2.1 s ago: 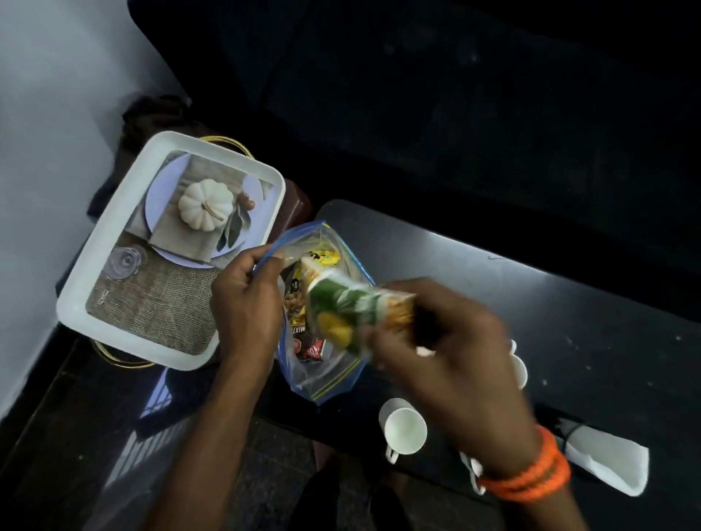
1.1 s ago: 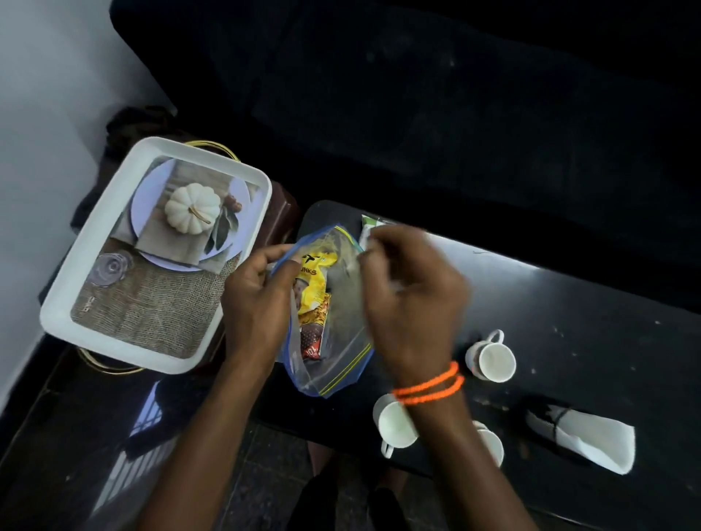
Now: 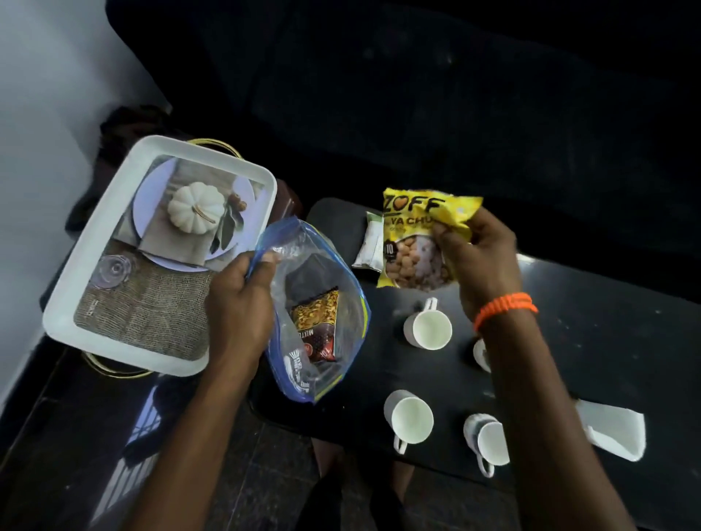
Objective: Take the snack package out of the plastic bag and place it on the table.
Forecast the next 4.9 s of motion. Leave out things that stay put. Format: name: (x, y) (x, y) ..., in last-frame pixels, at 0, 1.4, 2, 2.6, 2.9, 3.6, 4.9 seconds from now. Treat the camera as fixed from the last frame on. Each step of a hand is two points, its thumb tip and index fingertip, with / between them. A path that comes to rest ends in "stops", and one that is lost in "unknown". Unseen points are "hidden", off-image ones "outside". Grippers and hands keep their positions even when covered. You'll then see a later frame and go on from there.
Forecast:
clear zip bag with blue seal: (312, 307) (326, 337) (266, 357) (302, 357) (348, 323) (546, 319) outside
yellow Zoff soya chunks packet: (422, 239) (378, 283) stops
brown mixture snack packet: (317, 325) hidden (366, 223) (367, 315) (370, 315) (377, 313) (377, 313)
left hand: (271, 249)/(279, 261) (297, 268)/(300, 284) (220, 300)/(228, 308) (235, 301)/(224, 318) (286, 268)/(303, 290) (606, 319)/(560, 269) outside
right hand: (432, 230)/(432, 211) (314, 316)/(305, 319) (400, 236)/(400, 218) (374, 303)/(385, 284) (366, 365)/(389, 262) (527, 338)/(526, 326) outside

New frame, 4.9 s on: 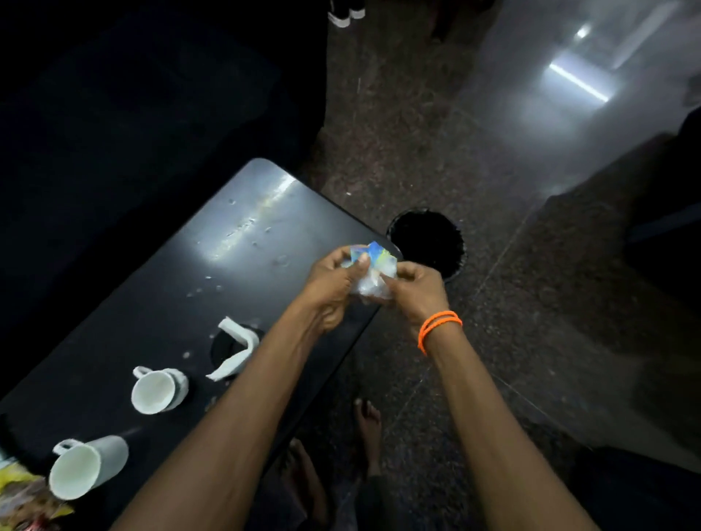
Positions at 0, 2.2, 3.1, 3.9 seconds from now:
yellow Zoff soya chunks packet: (24, 495) (24, 495) outside (61, 377)
left hand: (368, 261)/(371, 254) outside outside (64, 395)/(40, 359)
right hand: (378, 283)/(379, 274) outside outside (97, 388)/(66, 349)

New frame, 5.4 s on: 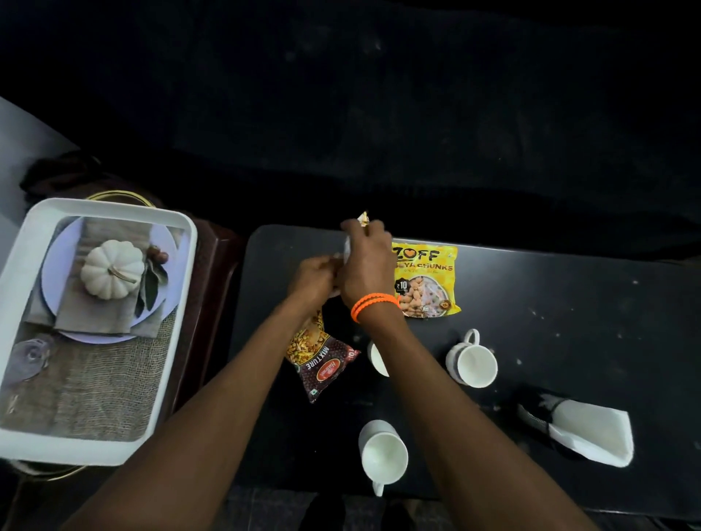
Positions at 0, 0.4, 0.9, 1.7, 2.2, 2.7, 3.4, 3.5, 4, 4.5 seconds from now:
green and white snack packet: (350, 250) (334, 277) (345, 275) (358, 274) (358, 271) (358, 271) (382, 275) (379, 276) (372, 277) (363, 280)
brown mixture snack packet: (319, 356) (319, 356) (319, 356) (319, 356) (306, 351) (360, 303) (515, 294) (516, 296) (511, 293) (515, 297)
left hand: (337, 259)/(351, 266) (306, 249)/(306, 243) (353, 285)/(350, 245) (360, 289)/(353, 248) (276, 337)/(286, 346) (332, 280)/(318, 268) (377, 279)/(366, 241) (368, 288)/(365, 245) (362, 291)/(362, 242) (356, 288)/(353, 243)
right hand: (346, 259)/(349, 228) (346, 277)/(343, 250) (396, 276)/(403, 243) (411, 297)/(419, 253) (317, 345)/(321, 330) (351, 289)/(378, 260) (504, 296)/(527, 286) (505, 301)/(546, 273) (501, 316)/(503, 279) (420, 295)/(427, 261)

